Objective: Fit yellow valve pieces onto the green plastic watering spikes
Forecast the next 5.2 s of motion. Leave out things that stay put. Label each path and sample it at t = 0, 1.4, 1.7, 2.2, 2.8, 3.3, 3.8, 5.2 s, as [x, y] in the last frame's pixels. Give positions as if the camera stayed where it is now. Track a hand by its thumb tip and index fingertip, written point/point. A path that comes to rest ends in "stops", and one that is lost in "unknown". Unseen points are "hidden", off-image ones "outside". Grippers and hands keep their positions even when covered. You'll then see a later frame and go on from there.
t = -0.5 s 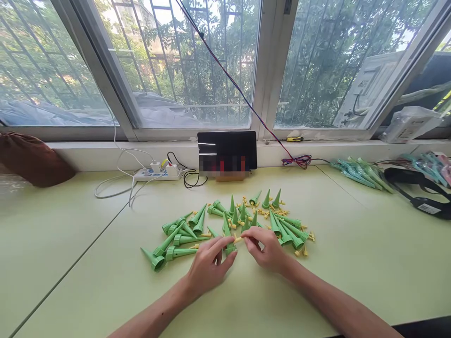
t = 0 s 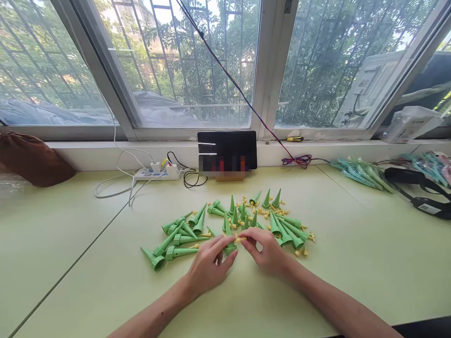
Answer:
right hand: [242, 241]/[237, 241] [240, 241]/[236, 239] [240, 241]/[237, 240] [239, 240]/[239, 242] [239, 243]/[237, 238] [240, 243]/[236, 238] [240, 242]/[236, 243] [239, 245]/[241, 251]

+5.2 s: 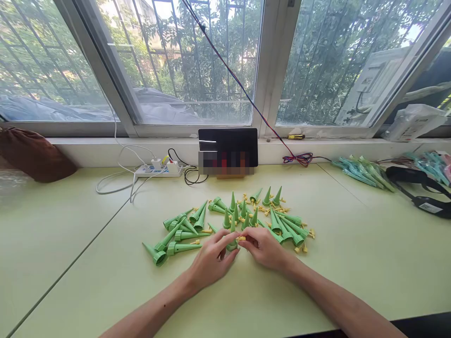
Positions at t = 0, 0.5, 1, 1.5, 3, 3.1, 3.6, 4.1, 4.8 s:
green plastic watering spike: [232, 239] [232, 239] [233, 239] [233, 240] [232, 242] [233, 242] [245, 240] [246, 235] [242, 234]
left hand: [234, 249]/[241, 236] [234, 249]/[241, 237] [234, 250]/[243, 234] [235, 250]/[241, 238] [234, 250]/[239, 231] [233, 251]/[235, 227] [233, 252]/[239, 235] [230, 242]/[236, 238] [207, 217]/[211, 215]
right hand: [240, 242]/[242, 247] [238, 242]/[243, 247] [240, 241]/[249, 251] [240, 243]/[249, 251] [246, 235]/[257, 251] [249, 232]/[252, 247] [250, 237]/[246, 237] [249, 237]/[243, 229] [255, 242]/[250, 240]

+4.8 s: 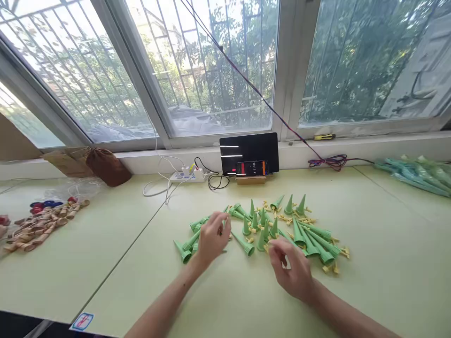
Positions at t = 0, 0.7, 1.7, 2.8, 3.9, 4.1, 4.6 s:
green plastic watering spike: [244, 244] [244, 244] [244, 244] [244, 244] [250, 254] [242, 259] [248, 250]
pair of green watering spikes: [237, 212] [234, 217] hidden [216, 224] stops
left hand: [228, 221]/[231, 220] [231, 214]/[237, 215] [250, 244]/[247, 231] [249, 243]/[243, 239] [239, 255]/[242, 259] [236, 250]/[241, 261] [249, 256]/[243, 230]
right hand: [275, 252]/[269, 249] [269, 287]/[263, 294] [281, 215]/[274, 212] [282, 218]/[279, 218] [273, 244]/[274, 216] [272, 244]/[274, 226] [272, 251]/[274, 221]

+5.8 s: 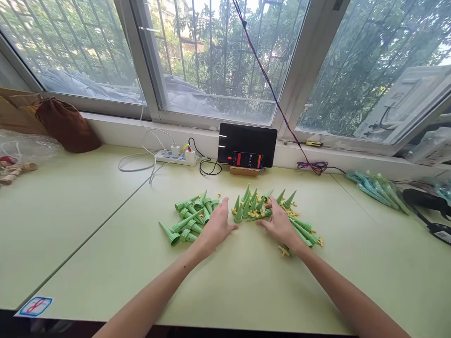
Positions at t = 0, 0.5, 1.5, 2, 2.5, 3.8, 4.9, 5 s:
green plastic watering spike: [266, 197] [266, 197] [264, 200] [272, 209] [269, 219] [255, 221] [241, 212] [242, 212]
green plastic watering spike: [261, 217] [262, 239] stops
left hand: [237, 226]/[230, 199] [234, 231]/[230, 205] [237, 233]/[234, 208] [237, 232]/[235, 209] [237, 231]/[234, 209] [256, 233]/[254, 224] [248, 222]/[243, 220] [249, 223]/[244, 221]
right hand: [258, 219]/[265, 197] [272, 215]/[269, 202] [265, 203]/[261, 202] [269, 210]/[268, 209] [267, 222]/[264, 222] [250, 241]/[246, 227] [260, 229]/[254, 229] [260, 229]/[255, 231]

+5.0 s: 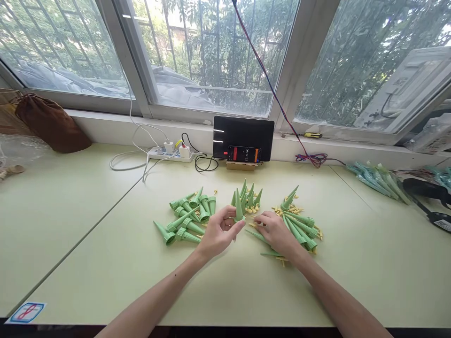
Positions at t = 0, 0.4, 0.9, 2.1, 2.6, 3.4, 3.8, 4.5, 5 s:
green plastic watering spike: [239, 208] [243, 214] [241, 210] [245, 217] stops
left hand: [246, 220]/[241, 218] [249, 226]/[244, 224] [247, 221]/[243, 219] [251, 230]/[245, 225] [251, 230]/[243, 224] [247, 226]/[246, 221] [248, 228]/[247, 223] [246, 221]/[244, 218] [248, 226]/[246, 223]

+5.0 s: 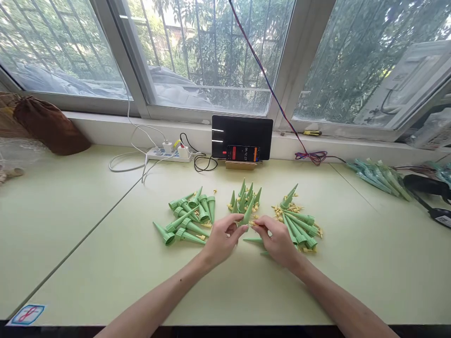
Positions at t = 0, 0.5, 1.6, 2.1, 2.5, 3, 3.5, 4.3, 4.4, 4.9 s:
right hand: [255, 225]/[253, 229] [256, 224]/[257, 234] [257, 225]/[260, 237] [258, 222]/[257, 232] [255, 224]/[252, 223] [256, 225]/[257, 234] [258, 222]/[258, 234] [257, 224]/[256, 235] [257, 224]/[258, 237] [257, 224]/[251, 222]

